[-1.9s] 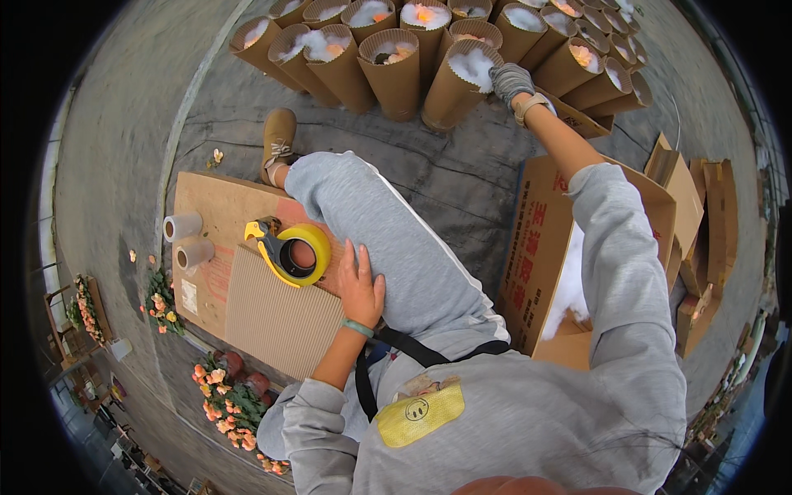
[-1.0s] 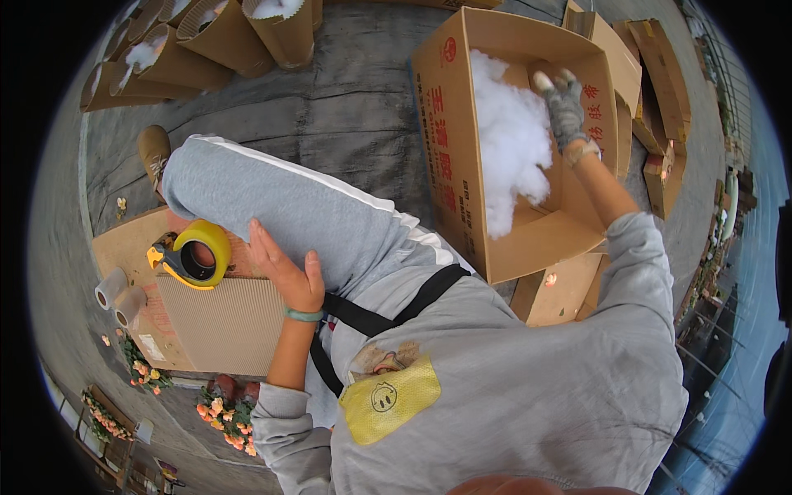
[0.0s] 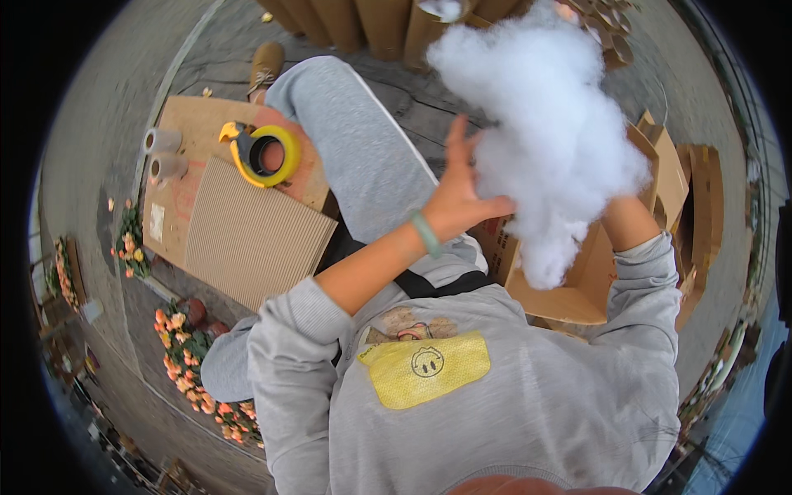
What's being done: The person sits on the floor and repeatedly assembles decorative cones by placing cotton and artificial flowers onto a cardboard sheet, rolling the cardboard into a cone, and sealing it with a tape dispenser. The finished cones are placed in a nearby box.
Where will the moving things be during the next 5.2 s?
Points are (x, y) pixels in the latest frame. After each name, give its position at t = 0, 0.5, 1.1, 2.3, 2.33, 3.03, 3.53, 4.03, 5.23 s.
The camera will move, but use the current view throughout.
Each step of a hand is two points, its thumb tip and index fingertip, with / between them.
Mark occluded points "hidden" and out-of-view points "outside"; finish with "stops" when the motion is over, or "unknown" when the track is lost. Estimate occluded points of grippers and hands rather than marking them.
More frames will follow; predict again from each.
white cotton wad: (551, 130) (222, 222) (245, 234) (249, 251) (250, 249) (255, 253) (262, 240) (260, 252) (260, 248)
left hand: (512, 202)/(487, 142) (406, 243)/(404, 208) (250, 253)/(244, 256) (256, 233)/(243, 231) (258, 229)/(244, 228) (231, 222)/(216, 225) (279, 208)/(257, 207) (259, 220)/(233, 215) (270, 267)/(244, 264)
right hand: (546, 128)/(556, 112) (224, 236)/(217, 198) (260, 215)/(253, 197) (308, 263)/(289, 250) (318, 268)/(304, 257) (314, 255)/(301, 251) (298, 215)/(284, 209) (217, 210)/(209, 198) (288, 248)/(283, 238)

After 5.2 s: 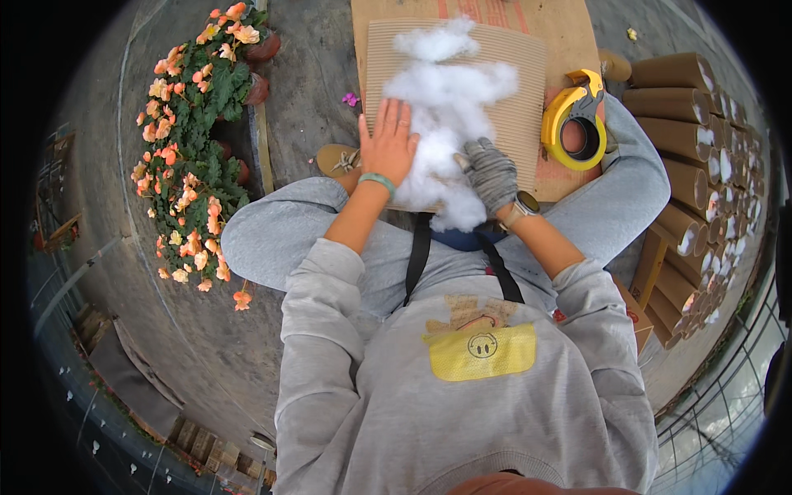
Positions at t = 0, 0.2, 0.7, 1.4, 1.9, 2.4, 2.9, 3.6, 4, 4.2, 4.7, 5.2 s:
yellow tape dispenser: (574, 125) (574, 125) (574, 125) (574, 125) (574, 125) (574, 125) (574, 125) (574, 125) (574, 125) (574, 125) (595, 130) (536, 238)
white cotton wad: (445, 126) (443, 124) (450, 99) (508, 85) stops
corrugated cardboard sheet: (453, 119) (453, 119) (453, 119) (453, 119) (453, 119) (453, 119) (453, 119) (453, 119) (462, 108) (465, 101) (455, 103) (457, 100)
potted plant with peach flowers: hidden hidden hidden (291, 241) (290, 235) (203, 143) (485, 67) (484, 139) (492, 140) (490, 132) (484, 132) (482, 116)
left hand: (414, 137)/(405, 104) (407, 137)/(399, 104) (464, 164)/(461, 124) (348, 209)/(339, 222) (316, 233)/(318, 241) (222, 144)/(231, 116) (497, 181)/(492, 125) (514, 178)/(546, 141) (514, 175)/(540, 128) (507, 165)/(536, 122) (508, 160)/(513, 99) (507, 143)/(512, 93)
right hand: (458, 159)/(461, 145) (505, 167)/(504, 154) (487, 178)/(479, 159) (454, 242)/(444, 201) (441, 245)/(436, 196) (397, 163)/(395, 104) (522, 137)/(543, 50) (512, 204)/(529, 187) (536, 173)/(536, 168) (550, 142)/(551, 135) (599, 128)/(583, 118) (542, 251)/(531, 234)

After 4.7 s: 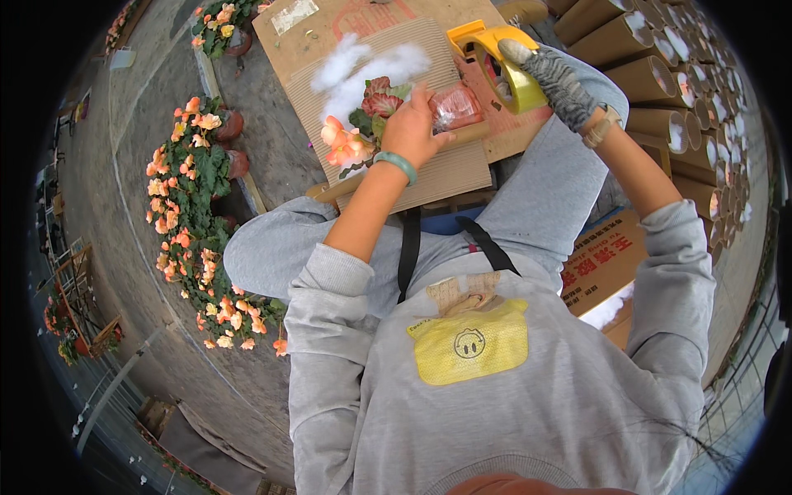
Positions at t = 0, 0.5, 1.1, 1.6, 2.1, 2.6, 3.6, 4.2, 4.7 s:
yellow tape dispenser: (505, 67) (493, 192) (498, 68) stops
white cotton wad: (364, 74) (364, 74) (364, 74) (364, 74) (364, 74) (364, 74) (357, 61) (376, 79) (336, 51)
corrugated cardboard sheet: (381, 109) (386, 105) (385, 106) (384, 111) (386, 120) (383, 119) (370, 111) (371, 135) (356, 124)
potted plant with peach flowers: (402, 120) (401, 108) (402, 128) (411, 174) (379, 94) (387, 140) hidden (414, 83) hidden
left hand: (450, 135)/(426, 81) (444, 121)/(430, 76) (450, 159)/(433, 111) (409, 151)/(387, 164) (376, 130)/(380, 102) (399, 168)/(389, 140) (367, 59)/(361, 48) (388, 115)/(404, 101) (369, 105)/(386, 102)
right hand: (499, 61)/(490, 62) (499, 200)/(491, 192) (478, 129)/(476, 88) (470, 188)/(451, 145) (433, 121)/(425, 91) (443, 186)/(440, 143) (399, 91)/(414, 79) (420, 131)/(425, 102) (413, 94)/(420, 77)

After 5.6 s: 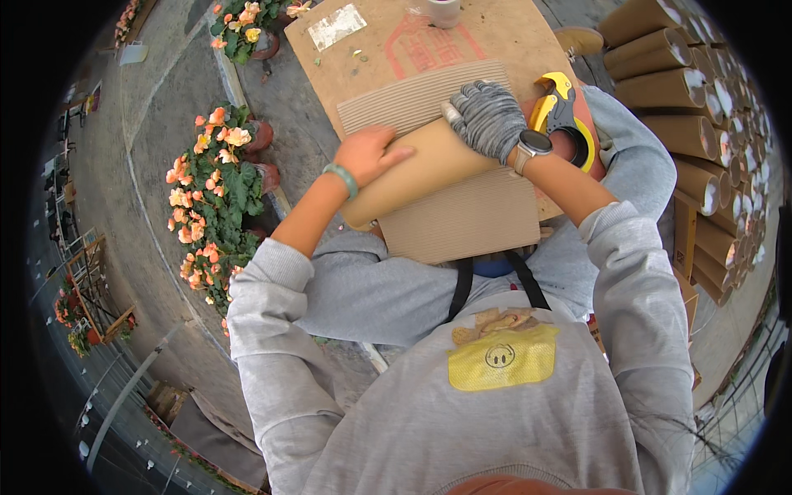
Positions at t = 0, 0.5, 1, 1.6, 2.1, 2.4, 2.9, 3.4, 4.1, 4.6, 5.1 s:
yellow tape dispenser: (563, 123) (563, 123) (560, 116) (546, 231) (543, 117) (561, 255) (578, 146) (555, 157) stops
corrugated cardboard sheet: (423, 163) (435, 175) (431, 147) (429, 150) (461, 219) (436, 150) (436, 148) (685, 258) (607, 18) (601, 15) (601, 15)
potted plant with peach flowers: hidden hidden hidden hidden hidden hidden hidden hidden (608, 17) outside hidden
left hand: (415, 155)/(393, 140) (466, 194)/(451, 134) (464, 158)/(445, 102) (460, 158)/(439, 108) (487, 221)/(498, 164) (464, 161)/(451, 113) (444, 145)/(449, 100) (673, 165)/(672, 168) (557, 293)/(582, 269) (560, 294)/(589, 268) (574, 304)/(605, 280)
right hand: (449, 112)/(460, 107) (491, 129)/(496, 111) (525, 152)/(550, 127) (552, 255)/(540, 229) (580, 91)/(525, 100) (565, 260)/(545, 244) (535, 190)/(551, 169) (654, 342)/(692, 295) (613, 38)/(622, 29) (636, 26)/(638, 32) (648, 329)/(657, 340)

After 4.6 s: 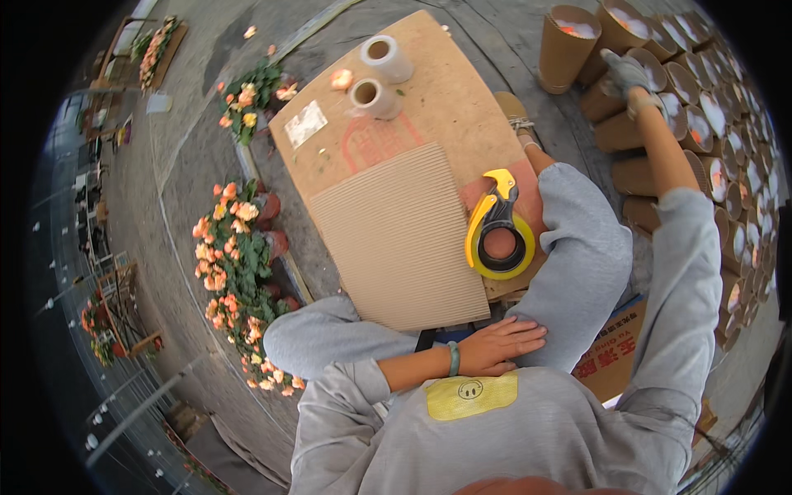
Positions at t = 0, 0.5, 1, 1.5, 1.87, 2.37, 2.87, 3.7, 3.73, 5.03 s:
white cotton wad: (618, 423) (618, 423) (613, 382) (635, 426) (658, 466) (617, 433) (399, 260) (399, 266) (397, 269) (370, 240)
left hand: (510, 367)/(539, 343) (515, 379)/(543, 360) (543, 406)/(576, 391) (593, 419)/(632, 396) (568, 398)/(570, 400) (538, 399)/(564, 405) (411, 253)/(394, 232) (443, 252)/(426, 223) (441, 253)/(424, 224) (291, 229)/(288, 236)
right hand: (601, 57)/(608, 62) (637, 387)/(651, 394) (584, 329)/(603, 320) (614, 407)/(616, 387) (661, 452)/(668, 432) (615, 374)/(647, 337) (419, 278)/(418, 239) (387, 194)/(368, 181) (381, 194)/(365, 184) (360, 288)/(369, 246)

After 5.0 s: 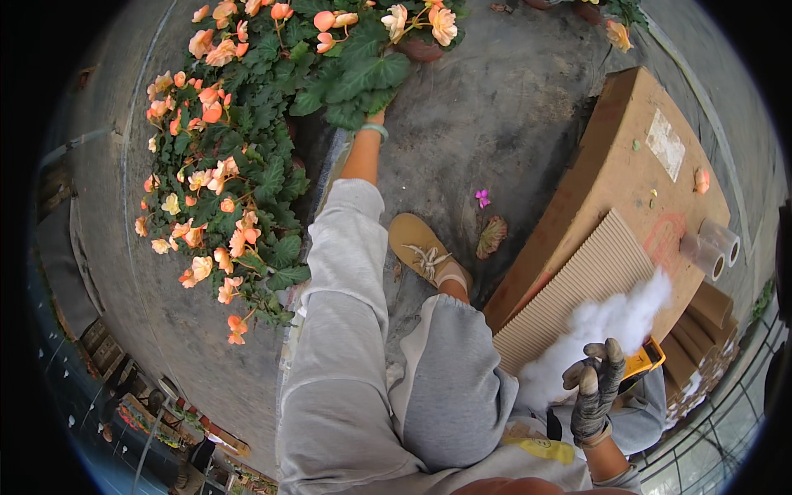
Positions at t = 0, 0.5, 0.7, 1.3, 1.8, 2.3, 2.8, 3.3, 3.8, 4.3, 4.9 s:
yellow tape dispenser: (641, 360) (641, 360) (641, 360) (641, 360) (641, 360) (641, 360) (641, 360) (641, 360) (641, 360) (640, 387) (571, 412)
corrugated cardboard sheet: (575, 303) (575, 303) (575, 303) (575, 303) (575, 303) (575, 303) (575, 303) (579, 305) (586, 310) (586, 299) (585, 284)
potted plant with peach flowers: (361, 77) (497, 185) (619, 376) (582, 346) (564, 345) (583, 363) (570, 353) (578, 360) (575, 353) (579, 346) (595, 318)
left hand: (399, 89)/(371, 85) (494, 203)/(499, 182) (619, 404)/(628, 354) (511, 396)/(530, 395) (495, 370)/(525, 353) (564, 389)/(606, 391) (566, 373)/(602, 371) (583, 382)/(610, 375) (566, 377)/(610, 369) (575, 367)/(624, 337) (593, 354)/(619, 319)
right hand: (587, 378)/(612, 338) (544, 362)/(587, 324) (574, 406)/(669, 383) (594, 387)/(581, 366) (594, 375)/(576, 354) (552, 372)/(559, 361) (549, 365)/(555, 362) (569, 381)/(567, 374) (595, 375)/(594, 370) (639, 410)/(634, 385) (570, 431)/(563, 416)

